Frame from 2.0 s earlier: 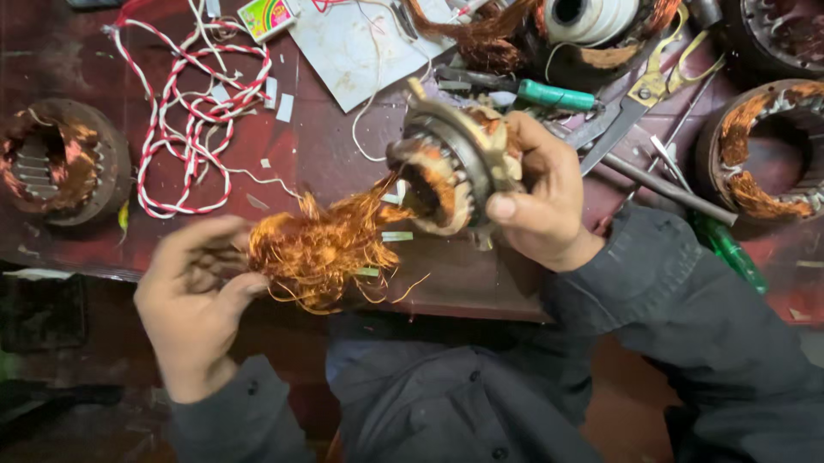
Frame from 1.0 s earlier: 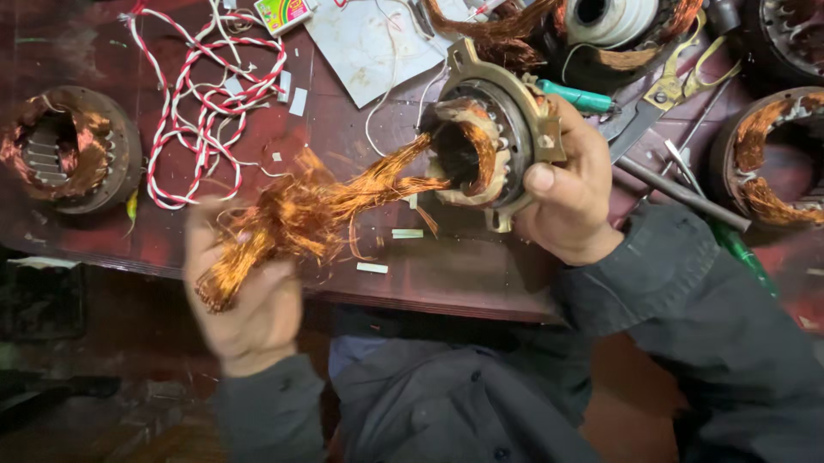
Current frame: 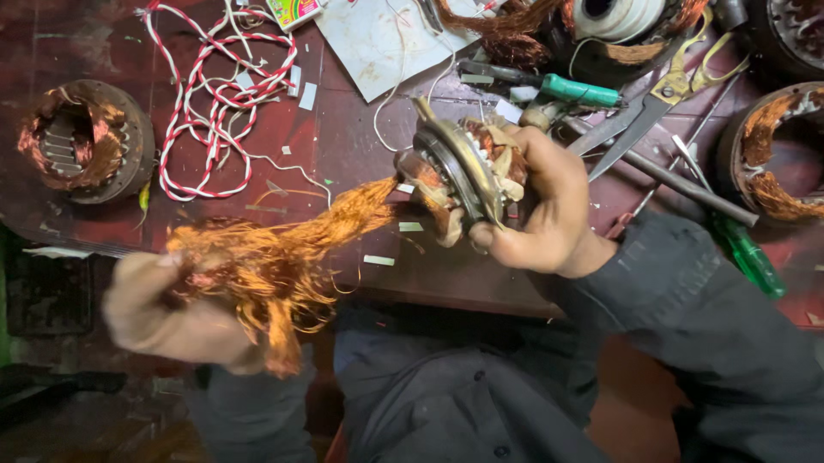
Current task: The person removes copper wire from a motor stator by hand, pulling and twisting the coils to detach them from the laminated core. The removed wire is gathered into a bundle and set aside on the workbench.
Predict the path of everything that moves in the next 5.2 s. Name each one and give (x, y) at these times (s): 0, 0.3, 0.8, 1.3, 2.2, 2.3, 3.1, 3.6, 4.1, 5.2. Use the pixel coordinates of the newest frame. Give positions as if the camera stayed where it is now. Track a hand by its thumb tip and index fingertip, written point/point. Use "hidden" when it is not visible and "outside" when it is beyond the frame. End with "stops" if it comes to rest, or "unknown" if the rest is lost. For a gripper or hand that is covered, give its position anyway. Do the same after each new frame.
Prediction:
motor stator with brass flange: (460, 174) (456, 172) (461, 169) (464, 164) (485, 161) (482, 166) (463, 168) (442, 159) (440, 166) (468, 143)
copper wire bundle: (270, 261) (243, 239) (283, 238) (274, 206) (307, 208) (307, 208) (263, 152) (301, 129) (286, 129) (298, 114)
left hand: (198, 256)/(169, 250) (151, 227)/(104, 227) (242, 289)/(180, 216) (399, 177)/(395, 161) (279, 226)/(224, 174) (355, 224)/(328, 171) (162, 71)/(193, 80) (203, 65)/(212, 60) (183, 44)/(183, 55) (406, 170)/(419, 155)
right hand: (480, 229)/(489, 164) (483, 220)/(484, 162) (476, 222)/(490, 167) (475, 221)/(497, 172) (505, 202)/(515, 155) (497, 208)/(510, 155) (468, 226)/(488, 168) (444, 215)/(451, 164) (447, 227)/(458, 169) (474, 185)/(481, 141)

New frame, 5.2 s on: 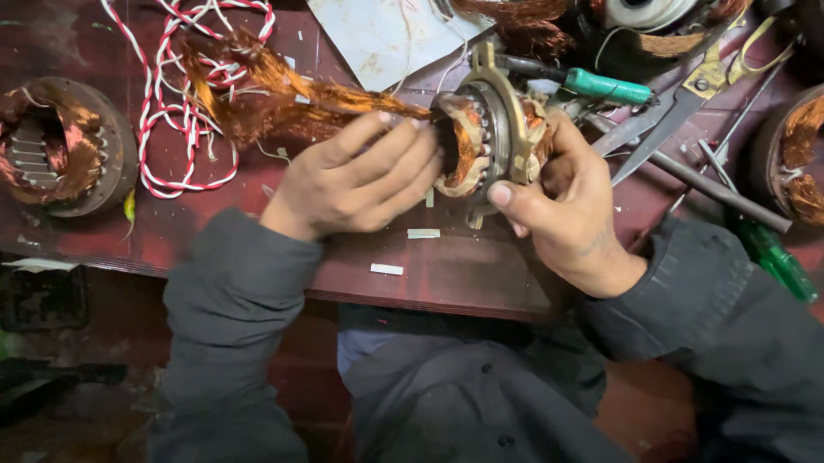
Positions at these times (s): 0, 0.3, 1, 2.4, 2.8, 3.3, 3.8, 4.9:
motor stator with brass flange: (491, 138) (493, 143) (491, 155) (484, 176) (464, 172) (453, 194) (451, 226) (457, 173)
copper wire bundle: (290, 103) (294, 107) (301, 142) (257, 165) (264, 147) (312, 143) (312, 143) (266, 50)
left hand: (417, 166)/(433, 150) (421, 174)/(441, 158) (308, 180)/(291, 159) (392, 153)/(419, 102) (191, 96)/(214, 71) (306, 183)/(349, 127) (486, 289)/(402, 175) (504, 123)/(502, 92)
right hand: (499, 188)/(504, 134) (501, 203)/(510, 143) (505, 221)/(526, 169) (497, 246)/(517, 176) (482, 244)/(498, 177) (465, 264)/(496, 197) (438, 298)/(482, 240) (462, 232)/(488, 209)

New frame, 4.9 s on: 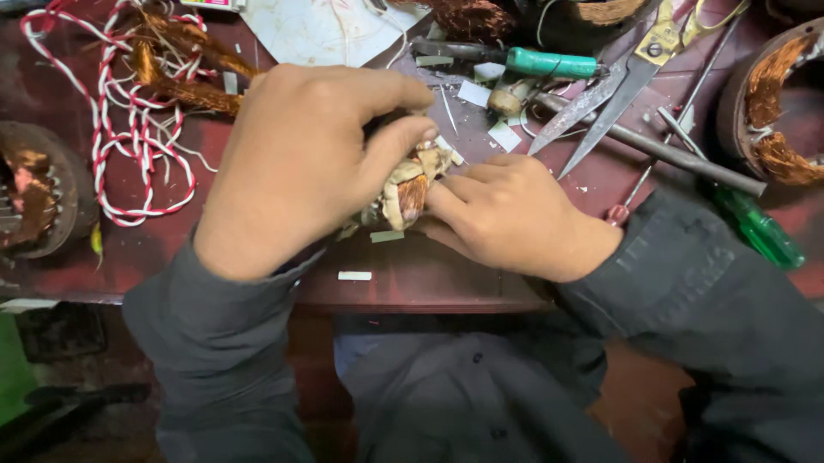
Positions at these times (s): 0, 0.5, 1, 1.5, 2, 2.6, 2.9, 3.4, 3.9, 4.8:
motor stator with brass flange: (384, 174) (400, 154) (389, 151) (373, 136) (370, 137) (402, 122) (417, 102) (409, 119) (407, 100) (408, 105)
copper wire bundle: (193, 71) (227, 60) (271, 41) (260, 47) (249, 55) (238, 66) (249, 61) (243, 72) (235, 69) (239, 59)
left hand: (422, 118)/(419, 86) (427, 137)/(384, 111) (406, 139)/(368, 107) (388, 114)/(347, 94) (378, 112)/(340, 91) (429, 86)/(384, 84) (450, 75)/(398, 69) (431, 81)/(391, 87) stops
right hand: (422, 228)/(442, 203) (432, 223)/(437, 198) (434, 247)/(449, 230) (398, 210)/(412, 198) (406, 233)/(402, 212) (461, 170)/(449, 138) (472, 169)/(453, 144) (454, 163)/(446, 152) (470, 155)/(461, 150) (473, 165)/(456, 153)

